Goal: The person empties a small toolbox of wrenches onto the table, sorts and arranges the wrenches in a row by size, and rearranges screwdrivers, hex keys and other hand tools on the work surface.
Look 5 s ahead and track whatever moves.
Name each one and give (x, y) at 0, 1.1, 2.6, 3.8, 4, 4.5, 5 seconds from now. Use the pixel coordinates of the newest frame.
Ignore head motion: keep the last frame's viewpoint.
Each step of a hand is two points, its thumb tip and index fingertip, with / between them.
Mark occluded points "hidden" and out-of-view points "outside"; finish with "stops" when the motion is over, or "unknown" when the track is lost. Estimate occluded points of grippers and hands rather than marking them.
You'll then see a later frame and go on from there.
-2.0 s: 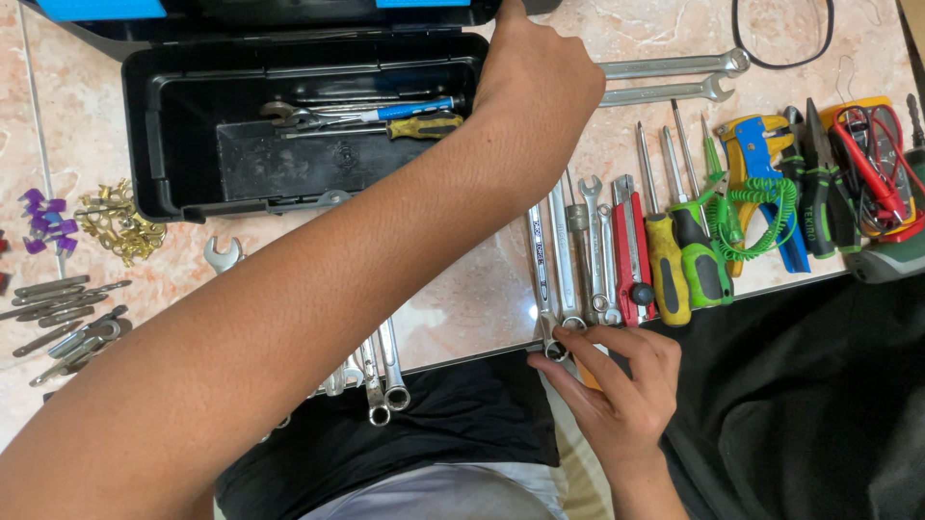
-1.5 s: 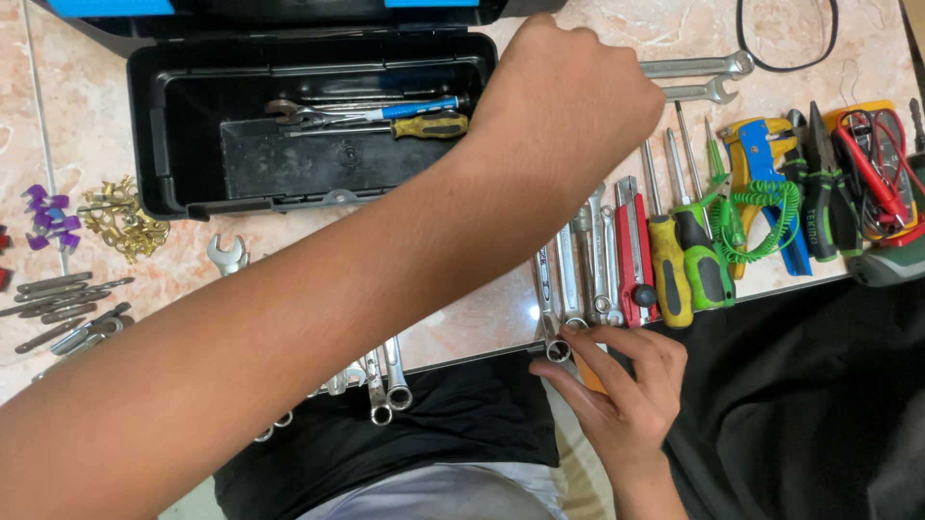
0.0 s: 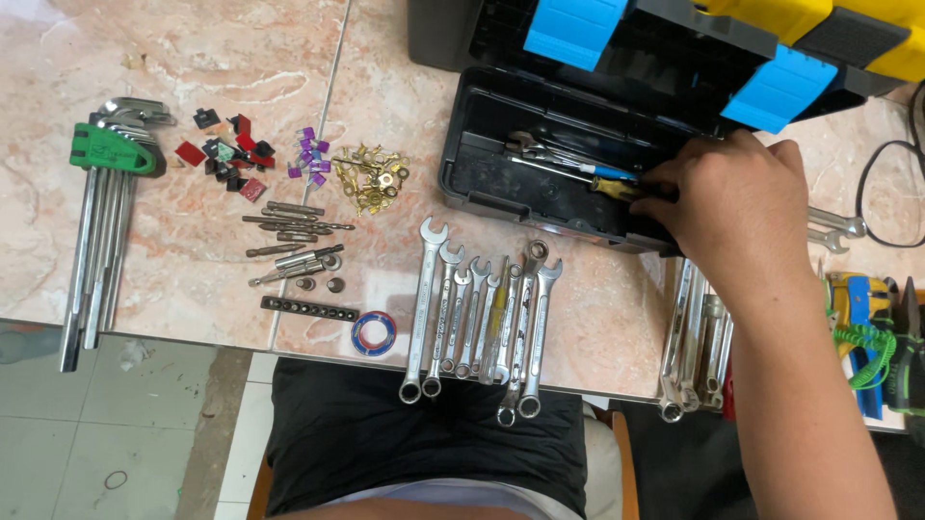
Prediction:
worn yellow-and-black screwdriver: (596, 183) (629, 198) (572, 355) (553, 349) (554, 347) (572, 347) (572, 347)
left hand: outside (514, 446)/(551, 415) (555, 412)/(567, 374) (540, 412)/(546, 370) (541, 417)/(546, 370) (531, 377)/(525, 326) (526, 182)/(525, 159)
right hand: (641, 206)/(655, 179) (683, 217)/(703, 177) (544, 435)/(566, 388) (532, 432)/(550, 384) (530, 432)/(550, 384) (578, 433)/(597, 378) (685, 220)/(699, 201)

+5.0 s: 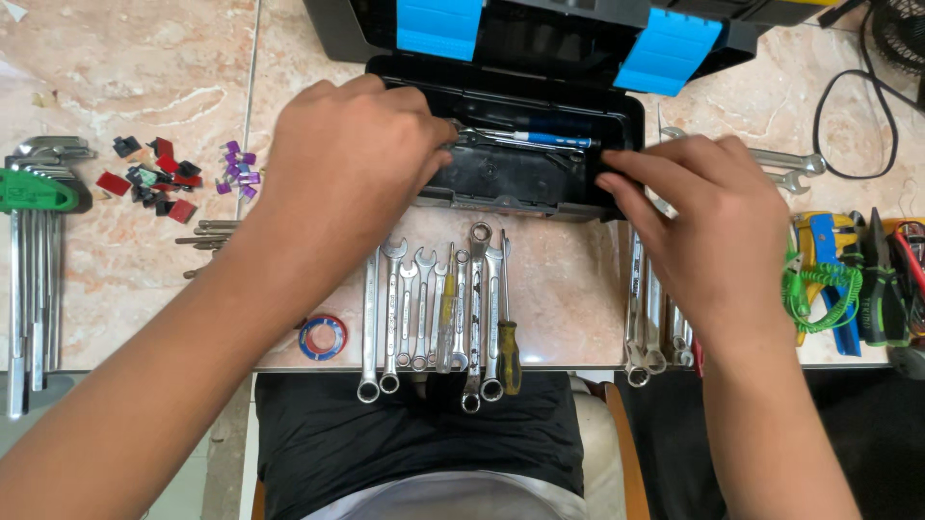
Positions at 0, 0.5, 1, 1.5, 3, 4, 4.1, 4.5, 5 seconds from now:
small black toolbox with blue latches: (503, 142) (522, 140) (531, 138) (502, 132) (502, 132) (502, 132) (502, 132) (510, 132) (522, 147)
slim blue screwdriver: (535, 137) (534, 145) (570, 149) (583, 300) (518, 334) (527, 312) stops
left hand: (441, 163)/(436, 140) (468, 127)/(449, 122) (526, 149)/(521, 130) (543, 266)/(552, 245) (499, 317)/(525, 300) (416, 260)/(423, 231) (400, 238)/(406, 203) (374, 192)/(351, 114) (376, 190)/(345, 96)
right hand: (609, 185)/(618, 163) (579, 155)/(587, 138) (591, 178)/(606, 158) (583, 346)/(593, 309) (540, 352)/(541, 330) (648, 288)/(660, 271) (650, 275)/(670, 244) (649, 225)/(680, 172) (687, 225)/(712, 171)

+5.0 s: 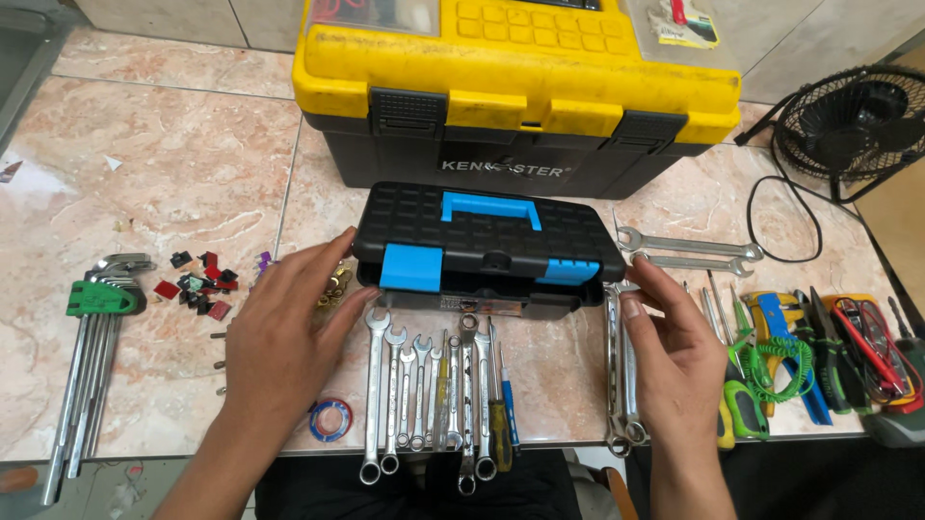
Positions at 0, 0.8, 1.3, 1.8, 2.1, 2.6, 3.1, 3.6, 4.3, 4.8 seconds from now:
small black toolbox with blue latches: (488, 250) (480, 250) (474, 247) (472, 246) (468, 239) stops
shiny silver combination wrench: hidden hidden (482, 234) (482, 234) (482, 234) (482, 234) (482, 234) (474, 230) (477, 242) (556, 286)
left hand: (369, 296)/(345, 230) (346, 222)/(358, 179) (354, 132)/(339, 118) (347, 100)/(320, 110) (352, 124)/(332, 136) (414, 285)/(401, 266) (414, 304)/(406, 270) (414, 313)/(406, 267) (416, 313)/(409, 268) (420, 308)/(414, 259)
right hand: (624, 307)/(637, 263) (581, 338)/(586, 301) (560, 349)/(551, 324) (545, 354)/(537, 335) (539, 363)/(532, 337) (585, 284)/(586, 263) (531, 253)/(535, 247) (536, 246)/(551, 235) (539, 252)/(549, 248) (616, 315)/(637, 308)

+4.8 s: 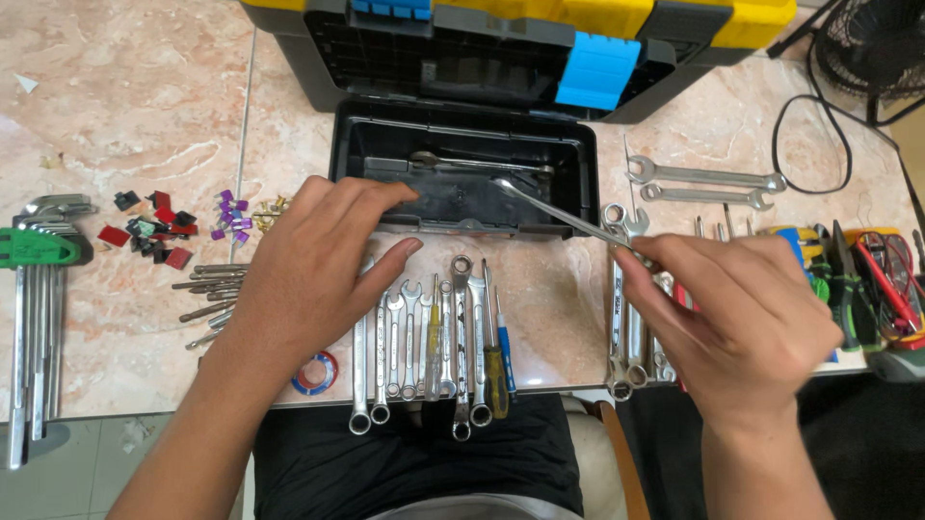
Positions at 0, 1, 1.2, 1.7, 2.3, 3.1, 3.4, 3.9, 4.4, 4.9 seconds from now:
shiny silver combination wrench: (571, 220) (611, 348) (608, 340) (607, 333) (608, 333) (598, 327) stops
left hand: (412, 251)/(405, 194) (548, 320)/(577, 293) (550, 316)/(575, 295) (576, 306)/(578, 290) (567, 303)/(576, 292) (562, 300)/(592, 262) (570, 307)/(609, 262) (453, 167)/(451, 151) (426, 178)/(412, 170) (414, 169)/(408, 165)
right hand: (634, 258)/(660, 250) (586, 414)/(612, 414) (578, 410)/(604, 406) (582, 398)/(606, 392) (592, 402)/(613, 395) (606, 403)/(612, 392) (610, 409)/(609, 394) (688, 318)/(692, 297) (585, 188)/(576, 186) (580, 186)/(574, 184)

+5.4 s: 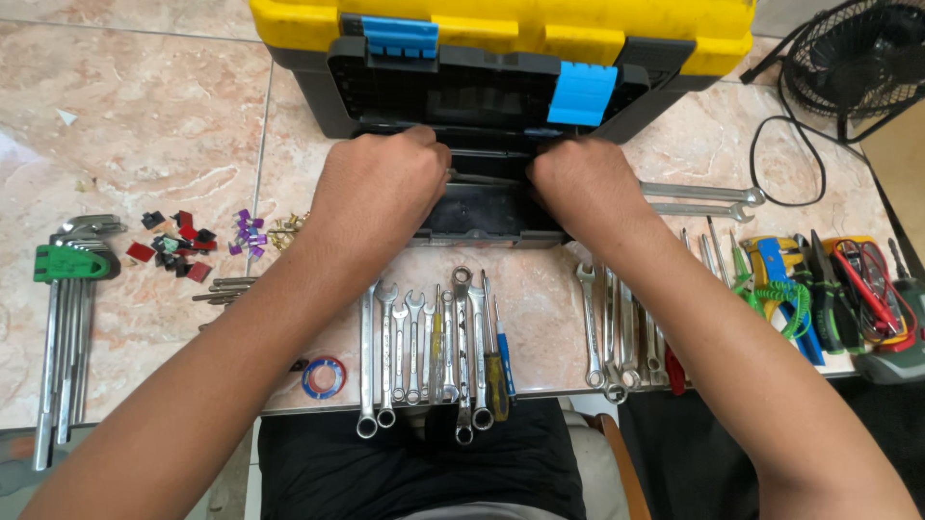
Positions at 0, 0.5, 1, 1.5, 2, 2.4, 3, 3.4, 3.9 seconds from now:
small black toolbox with blue latches: (484, 188) (484, 188) (484, 188) (484, 188) (484, 188) (484, 188) (484, 188) (484, 188) (473, 165)
dark tarnished combination wrench: (487, 181) (583, 258) (548, 388) (568, 360) (568, 351) (567, 346) (568, 325) stops
left hand: (434, 180)/(424, 181) (567, 231)/(559, 176) (554, 324)/(550, 311) (524, 329)/(545, 299) (510, 327)/(534, 292) (513, 326)/(532, 295) (554, 348)/(573, 283) (392, 203)/(397, 168) (412, 104)/(387, 58)
right hand: (551, 188)/(554, 189) (617, 307)/(630, 284) (543, 491)/(561, 455) (560, 442)/(574, 425) (564, 429)/(578, 411) (561, 422)/(574, 406) (563, 425)/(577, 408) (633, 350)/(657, 334) (574, 133)/(561, 88)

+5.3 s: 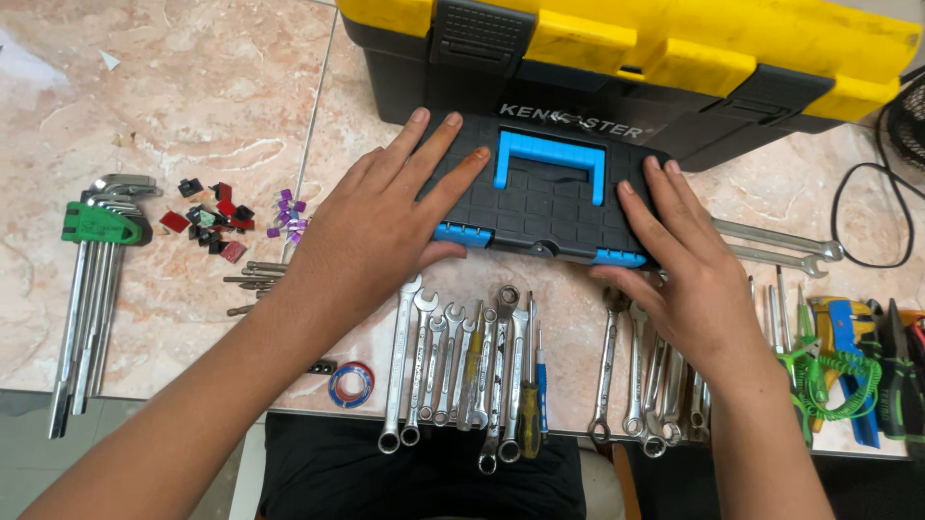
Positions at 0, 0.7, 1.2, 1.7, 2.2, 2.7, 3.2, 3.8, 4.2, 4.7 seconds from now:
small black toolbox with blue latches: (542, 195) (531, 202) (528, 182) (137, 70) (139, 39) (169, 62) stops
hex key set in green holder: (91, 277) (91, 277) (91, 277) (91, 277) (91, 277) (123, 281) (103, 301) (398, 242) (501, 247) (504, 248)
left hand: (466, 262)/(476, 155) (435, 306)/(424, 228) (37, 430)/(34, 413) outside outside (158, 309)/(84, 311) (124, 328)/(69, 324) (376, 286)/(362, 238) (467, 274)/(484, 229) (474, 272)/(485, 234)
right hand: (594, 279)/(618, 188) (575, 271)/(603, 192) (580, 271)/(615, 188) (224, 139)/(189, 17) (214, 102)/outside (424, 277)/(416, 227) (601, 326)/(605, 286) (576, 304)/(580, 260) (557, 278)/(566, 215) (552, 282)/(554, 224)

